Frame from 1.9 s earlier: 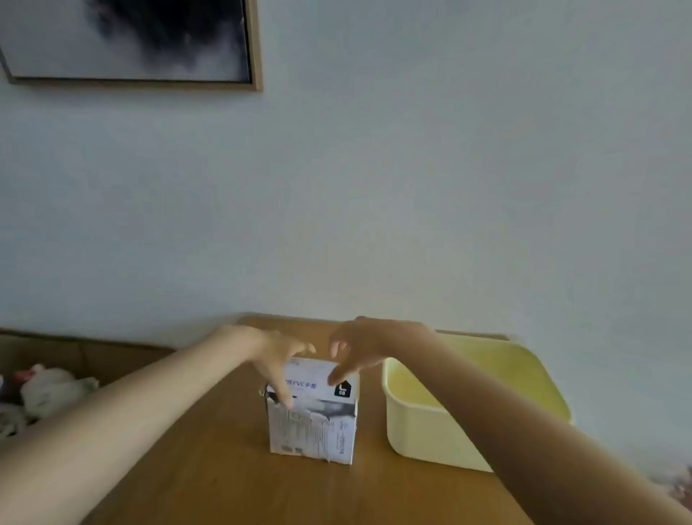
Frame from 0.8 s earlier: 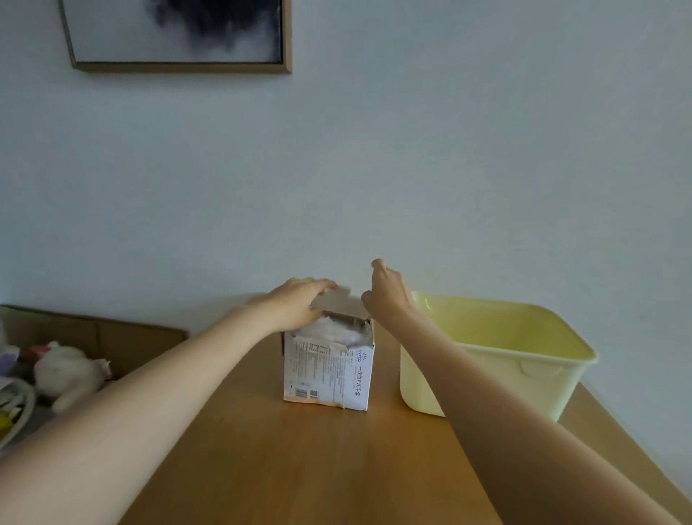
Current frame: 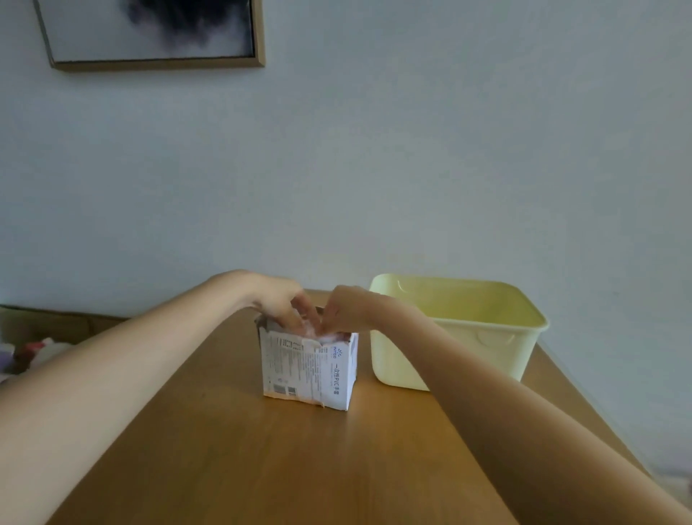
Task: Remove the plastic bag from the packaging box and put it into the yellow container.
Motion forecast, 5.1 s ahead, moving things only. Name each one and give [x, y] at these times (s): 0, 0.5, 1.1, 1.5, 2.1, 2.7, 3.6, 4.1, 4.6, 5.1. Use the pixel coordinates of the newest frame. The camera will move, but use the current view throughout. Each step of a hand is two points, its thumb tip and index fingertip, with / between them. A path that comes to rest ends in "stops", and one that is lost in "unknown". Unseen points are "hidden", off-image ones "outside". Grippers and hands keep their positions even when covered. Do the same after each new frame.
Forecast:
white cardboard glove box: [308, 365] [306, 366] [305, 372] [299, 376] [294, 399] [313, 393] [311, 394] [296, 366] [302, 372] [302, 372]
clear plastic glove: hidden hidden [321, 328] [315, 316] [312, 328] [332, 322] [341, 282] [381, 287] [395, 301] [391, 273]
left hand: [306, 334]/[324, 332] [314, 316]/[317, 316] [314, 319]/[317, 319] [308, 311]/[313, 310] [313, 311]/[312, 309] [305, 348]/[306, 341] [320, 341]/[306, 338] [311, 338]/[313, 320] [404, 236]/[389, 244] [358, 253]/[351, 233]
right hand: [320, 334]/[335, 337] [330, 287]/[334, 292] [331, 322]/[325, 325] [323, 310]/[328, 306] [331, 311]/[324, 308] [328, 297]/[314, 280] [362, 217]/[369, 229] [406, 227]/[396, 222] [402, 228]/[407, 237] [409, 284]/[426, 263]

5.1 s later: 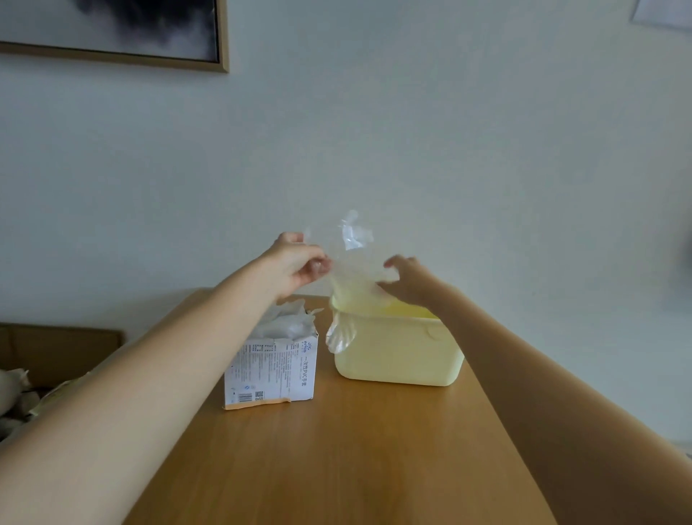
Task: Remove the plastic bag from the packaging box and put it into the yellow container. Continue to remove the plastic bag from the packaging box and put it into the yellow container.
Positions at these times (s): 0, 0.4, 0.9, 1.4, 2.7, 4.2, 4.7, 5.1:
clear plastic glove: [355, 276] [365, 277] [377, 279] [381, 265] hidden hidden hidden hidden
clear plastic glove: hidden hidden hidden hidden hidden [283, 295] [306, 267] [305, 278]
left hand: [325, 258]/[319, 240] [326, 239]/[329, 212] [356, 237]/[358, 236] [342, 250]/[325, 261] [378, 322]/[385, 324] [271, 322]/[269, 319] [262, 313]/[259, 313] [271, 216]/[295, 219]
right hand: [370, 286]/[384, 267] [380, 347]/[380, 324] [367, 230]/[364, 228] [420, 215]/[415, 223] [418, 350]/[423, 350] [298, 262]/[294, 270] [362, 224]/[354, 221] [353, 244]/[346, 238]

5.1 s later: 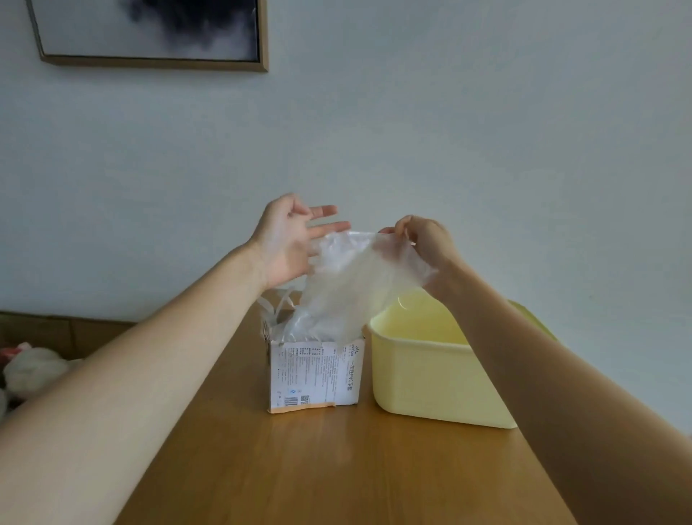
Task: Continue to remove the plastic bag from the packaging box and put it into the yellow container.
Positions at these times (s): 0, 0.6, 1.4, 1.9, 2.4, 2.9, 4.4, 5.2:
clear plastic glove: [351, 279] [365, 264] [426, 328] [437, 327] hidden hidden hidden hidden
clear plastic glove: hidden hidden hidden hidden hidden [315, 306] [365, 273] [425, 264]
left hand: [317, 214]/[341, 218] [357, 229]/[358, 236] [453, 323]/[465, 320] [411, 354]/[400, 354] [412, 301]/[416, 306] [311, 300]/[299, 301] [341, 242]/[347, 250] [352, 230]/[341, 213]
right hand: [401, 244]/[396, 237] [394, 247]/[394, 253] [476, 311]/[472, 308] [485, 314]/[485, 318] [449, 346]/[448, 346] [320, 302]/[299, 291] [404, 252]/[403, 239] [419, 230]/[399, 235]

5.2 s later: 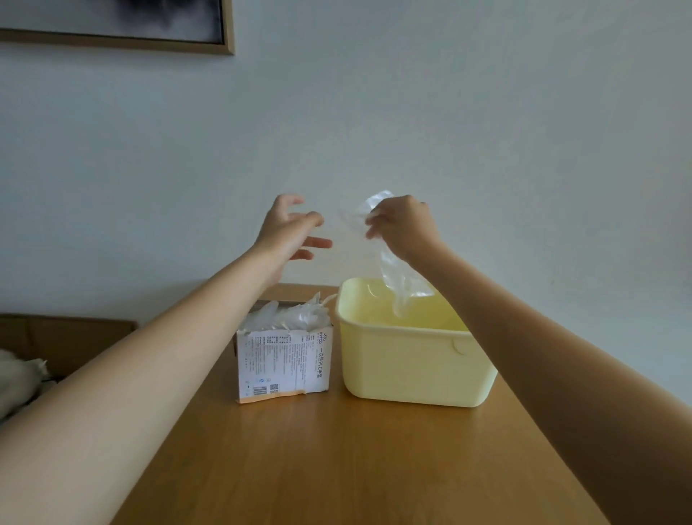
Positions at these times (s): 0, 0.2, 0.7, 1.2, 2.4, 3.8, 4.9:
clear plastic glove: [391, 251] [370, 258] [373, 274] [366, 262] [404, 307] hidden hidden
left hand: [318, 217]/[308, 200] [355, 244]/[365, 217] [357, 238]/[356, 229] [344, 246]/[337, 259] [382, 340]/[378, 338] [273, 313]/[283, 308] [265, 328]/[273, 317]
right hand: [384, 217]/[366, 222] [351, 225]/[338, 231] [351, 222]/[337, 233] [388, 203]/[394, 203] [451, 289]/[448, 294] [301, 275]/[290, 285] [262, 285]/[260, 313]

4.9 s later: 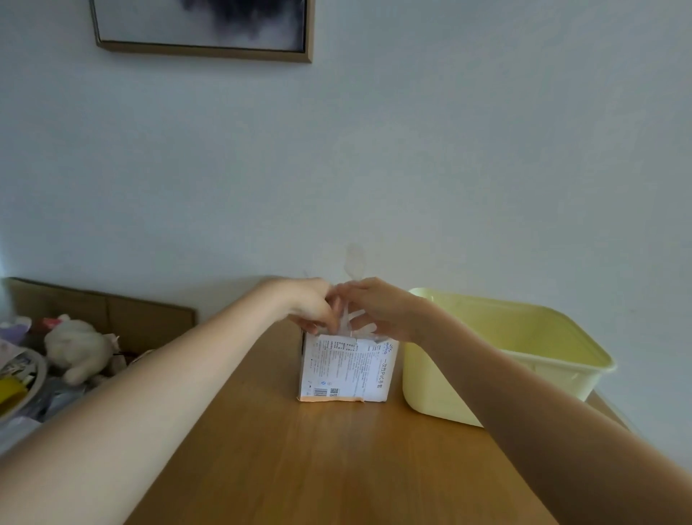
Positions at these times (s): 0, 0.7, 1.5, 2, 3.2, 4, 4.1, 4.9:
clear plastic glove: [348, 303] [400, 261] [440, 267] [458, 274] [475, 336] [469, 345] hidden hidden
left hand: [332, 331]/[342, 321] [339, 314]/[343, 317] [398, 235]/[396, 239] [421, 216]/[416, 214] [473, 341]/[473, 325] [445, 350]/[436, 348] [451, 350]/[444, 346] [330, 314]/[322, 314]
right hand: [334, 288]/[331, 316] [429, 212]/[414, 220] [500, 272]/[497, 266] [445, 248]/[435, 247] [528, 312]/[518, 319] [514, 375]/[508, 367] [504, 359]/[506, 353] [351, 306]/[338, 310]

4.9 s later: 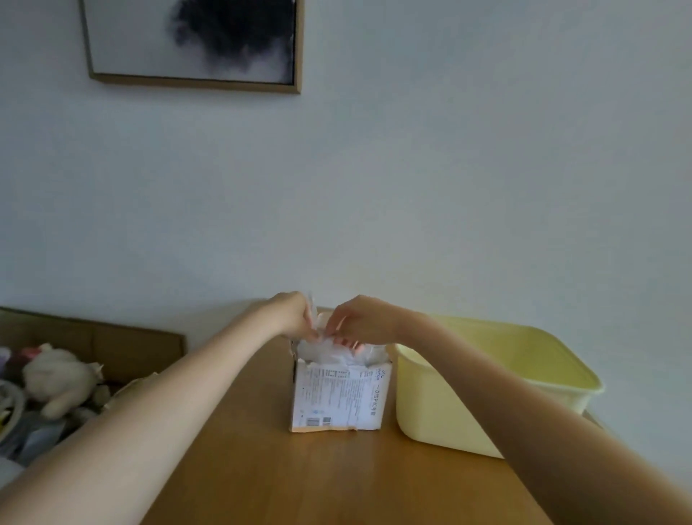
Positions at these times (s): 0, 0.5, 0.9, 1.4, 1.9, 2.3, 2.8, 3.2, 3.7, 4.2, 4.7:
clear plastic glove: [318, 330] [331, 316] [347, 301] [393, 263] [405, 272] [445, 317] [458, 322] [448, 334] [464, 355] hidden hidden
left hand: [322, 340]/[313, 341] [343, 286]/[337, 294] [371, 246]/[364, 248] [363, 292]/[360, 289] [348, 239]/[349, 247] [428, 244]/[441, 243] [465, 292]/[452, 294] [421, 262]/[413, 253] [434, 367]/[439, 364] [464, 360]/[457, 347] [359, 405]/[344, 353]
right hand: [342, 332]/[329, 337] [327, 350]/[335, 355] [338, 297]/[331, 323] [399, 254]/[394, 250] [467, 284]/[476, 268] [421, 244]/[421, 255] [458, 253]/[450, 260] [537, 324]/[528, 329] [509, 367]/[513, 364] [473, 361]/[472, 364] [351, 361]/[332, 333]

